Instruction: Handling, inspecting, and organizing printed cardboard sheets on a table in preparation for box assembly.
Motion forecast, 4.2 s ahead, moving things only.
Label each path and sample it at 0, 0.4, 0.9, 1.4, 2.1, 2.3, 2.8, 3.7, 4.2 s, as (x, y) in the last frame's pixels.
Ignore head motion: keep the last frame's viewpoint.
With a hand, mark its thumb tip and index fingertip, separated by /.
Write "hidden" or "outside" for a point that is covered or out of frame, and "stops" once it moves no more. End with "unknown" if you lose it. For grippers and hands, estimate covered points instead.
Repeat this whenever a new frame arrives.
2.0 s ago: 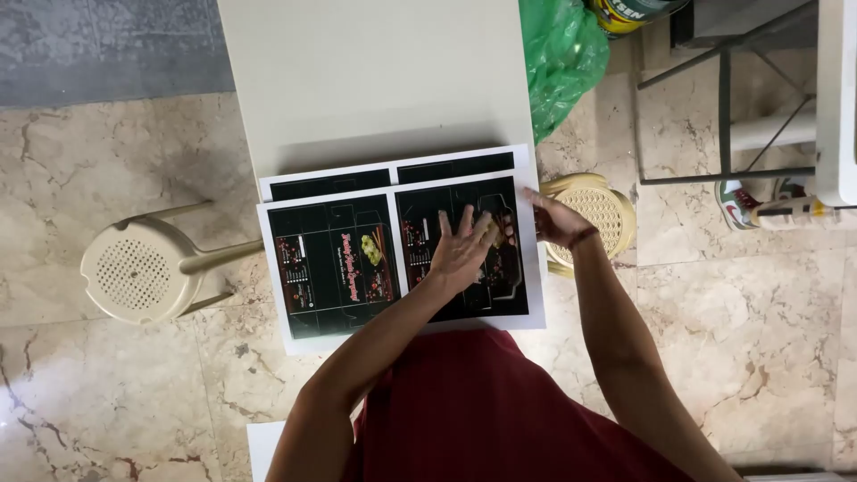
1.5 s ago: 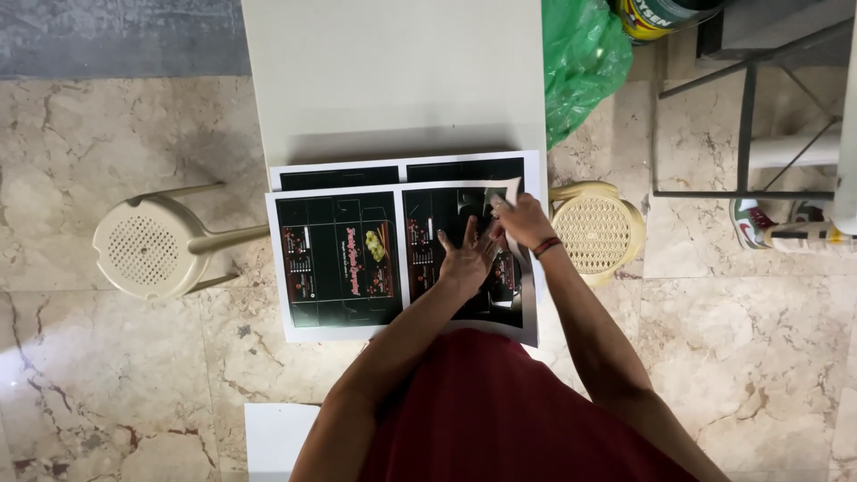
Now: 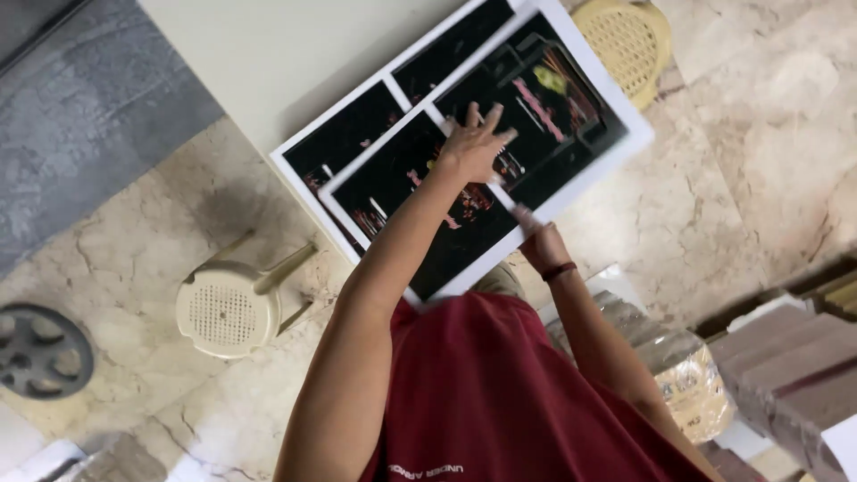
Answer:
batch of printed cardboard sheets with white borders: (479, 158) (465, 158) (462, 161) (459, 158) (453, 158) (455, 156) (453, 154) (452, 155) (458, 163)
left hand: (496, 182)/(515, 134) (493, 179)/(525, 107) (513, 170)/(523, 106) (530, 155)/(533, 113) (546, 139)/(526, 78) (543, 141)/(526, 82) (549, 137)/(530, 76) (533, 144)/(529, 79) (529, 136)/(529, 79)
right hand: (540, 217)/(519, 204) (500, 205)/(502, 206) (559, 167)/(540, 185) (546, 164)/(537, 174) (552, 141)/(538, 165) (549, 138)/(541, 162) (540, 148)/(546, 167) (543, 142)/(536, 163) (553, 164)/(547, 161)

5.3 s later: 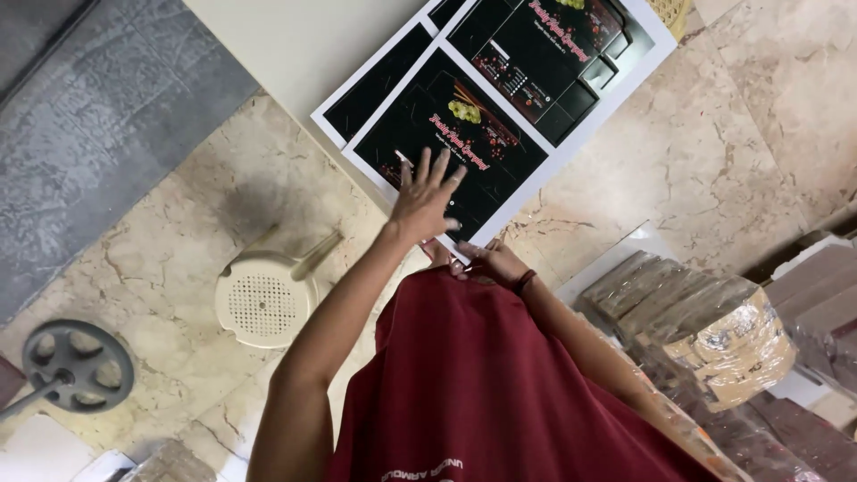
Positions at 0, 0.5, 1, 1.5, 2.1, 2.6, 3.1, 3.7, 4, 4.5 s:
left hand: (457, 224)/(464, 170) (472, 216)/(489, 158) (504, 203)/(508, 138) (518, 174)/(491, 117) (511, 156)/(485, 101) (503, 168)/(484, 111) (510, 163)/(490, 109) (509, 153)/(473, 91) (510, 153)/(482, 96) (497, 166)/(479, 101)
right hand: (455, 248)/(475, 266) (484, 226)/(464, 249) (513, 191)/(499, 192) (520, 170)/(517, 191) (511, 186)/(510, 185) (507, 169)/(501, 179) (506, 174)/(509, 179) (501, 160)/(514, 181) (516, 156)/(519, 172) (518, 159)/(515, 157)

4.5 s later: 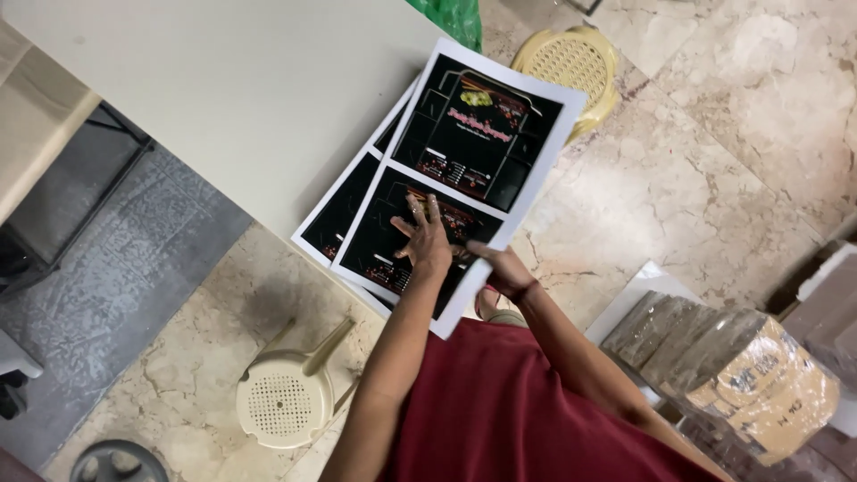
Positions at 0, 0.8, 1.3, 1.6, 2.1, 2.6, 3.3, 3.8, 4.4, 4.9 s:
batch of printed cardboard sheets with white borders: (449, 189) (455, 195) (477, 216) (504, 214) (522, 190) (531, 248) (426, 220) (418, 215) stops
left hand: (457, 249)/(430, 199) (423, 157)/(393, 136) (455, 181)/(412, 167) (448, 189)/(412, 162) (438, 190)/(380, 162) (400, 294)/(397, 277) (363, 282)/(297, 301) (521, 162)/(462, 145) (512, 162)/(457, 143) (494, 225)/(507, 171)
right hand: (466, 245)/(468, 241) (512, 201)/(509, 217) (527, 229)/(524, 227) (550, 209)/(554, 206) (563, 178)/(569, 181) (530, 263)/(557, 249) (564, 124)/(575, 135) (527, 171)/(548, 187) (528, 173)/(557, 181) (488, 224)/(496, 243)

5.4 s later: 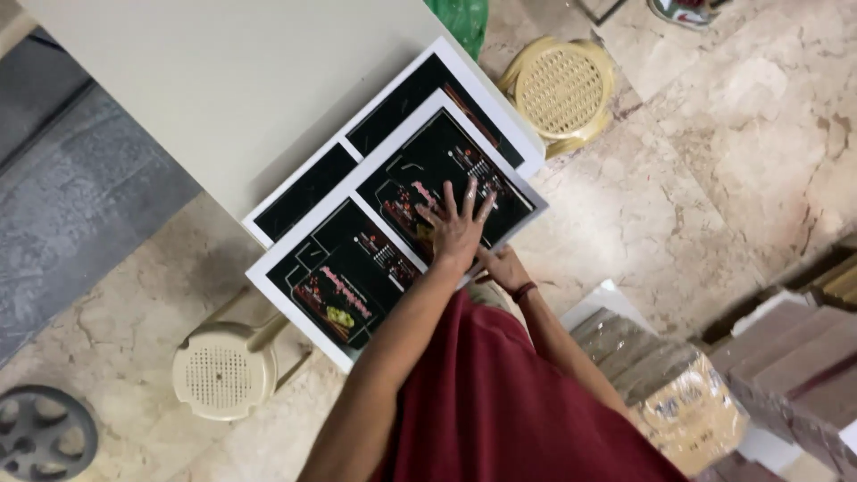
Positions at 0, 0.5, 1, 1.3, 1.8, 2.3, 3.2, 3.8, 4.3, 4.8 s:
batch of printed cardboard sheets with white borders: (392, 234) (397, 229) (393, 230) (401, 230) (400, 223) (399, 221) (406, 216) (416, 209) (417, 212) (396, 232)
black die-cut box blanks: hidden hidden hidden hidden hidden hidden (611, 165) (634, 75) (564, 91) (564, 91)
left hand: (468, 238)/(491, 198) (445, 239)/(482, 200) (450, 233)/(480, 203) (446, 232)/(476, 199) (493, 249)/(493, 196) (505, 241)/(508, 202) (511, 233)/(501, 194) (521, 226)/(486, 189) (459, 288)/(423, 272) (374, 343)/(362, 340)
right hand: (470, 242)/(476, 258) (464, 227)/(472, 249) (462, 236)/(474, 263) (471, 231)/(468, 232) (522, 199)/(518, 225) (527, 197)/(501, 210) (679, 178)/(671, 193) (711, 75)/(700, 83) (703, 132)/(691, 143) (547, 226)/(535, 226)

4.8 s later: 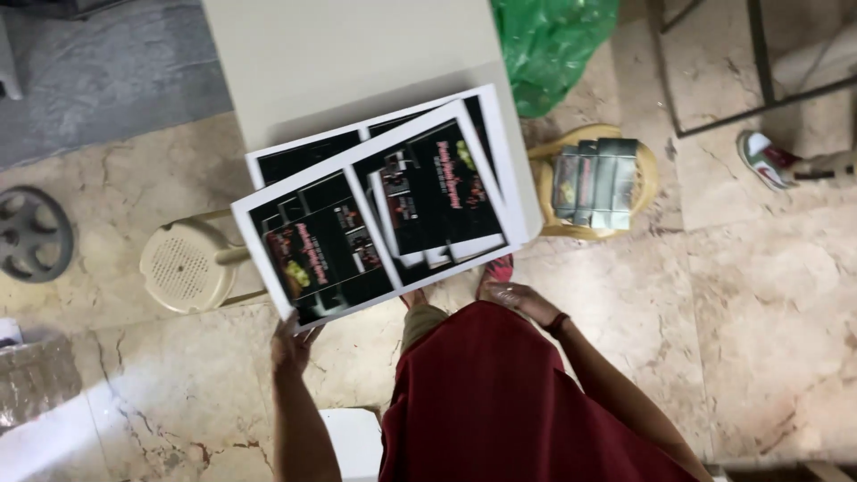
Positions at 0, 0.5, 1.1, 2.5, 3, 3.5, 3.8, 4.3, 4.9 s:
batch of printed cardboard sheets with white borders: (374, 225) (379, 219) (376, 207) (390, 212) (374, 218) (362, 206) (336, 144) outside (350, 13)
left hand: (297, 309)/(291, 302) (260, 300)/(248, 282) (363, 261)/(313, 220) (342, 272)/(371, 247) (325, 321)/(326, 276) (270, 301)/(280, 274) (159, 205)/(182, 169) (215, 41)/outside (278, 98)/(283, 56)
right hand: (492, 292)/(486, 286) (386, 273)/(382, 278) (376, 280)/(383, 273) (327, 292)/(324, 296) (295, 297)/(317, 322) (477, 246)/(484, 237) (479, 102)/(489, 88) outside (438, 60)/(437, 47)

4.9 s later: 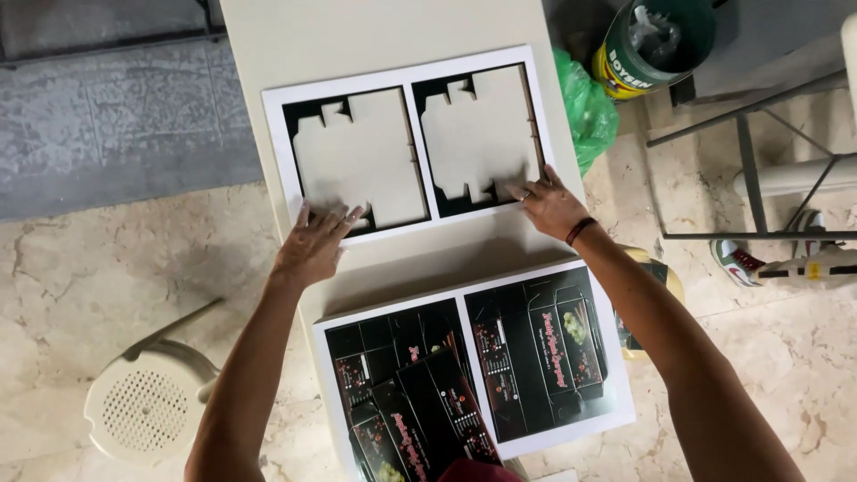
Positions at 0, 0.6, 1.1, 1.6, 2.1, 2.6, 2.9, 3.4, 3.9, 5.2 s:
black die-cut box blanks: (418, 428) (418, 428) (421, 425) (414, 469) (644, 432) (674, 382) (664, 331) (634, 302) stops
left hand: (344, 248)/(361, 207) (348, 253)/(334, 203) outside outside outside/(603, 436) (671, 410)/(656, 381) (666, 366)/(642, 343) (645, 464)/(627, 429) (375, 453)/(333, 446) (383, 476)/(357, 433)
right hand: (520, 209)/(519, 196) (521, 219)/(525, 193) (476, 467)/(488, 412) (496, 449)/(500, 433) outside/(747, 481) (739, 412)/(746, 398) (726, 360)/(733, 352) (683, 445)/(688, 445) (624, 395)/(628, 374) (614, 388)/(631, 365)

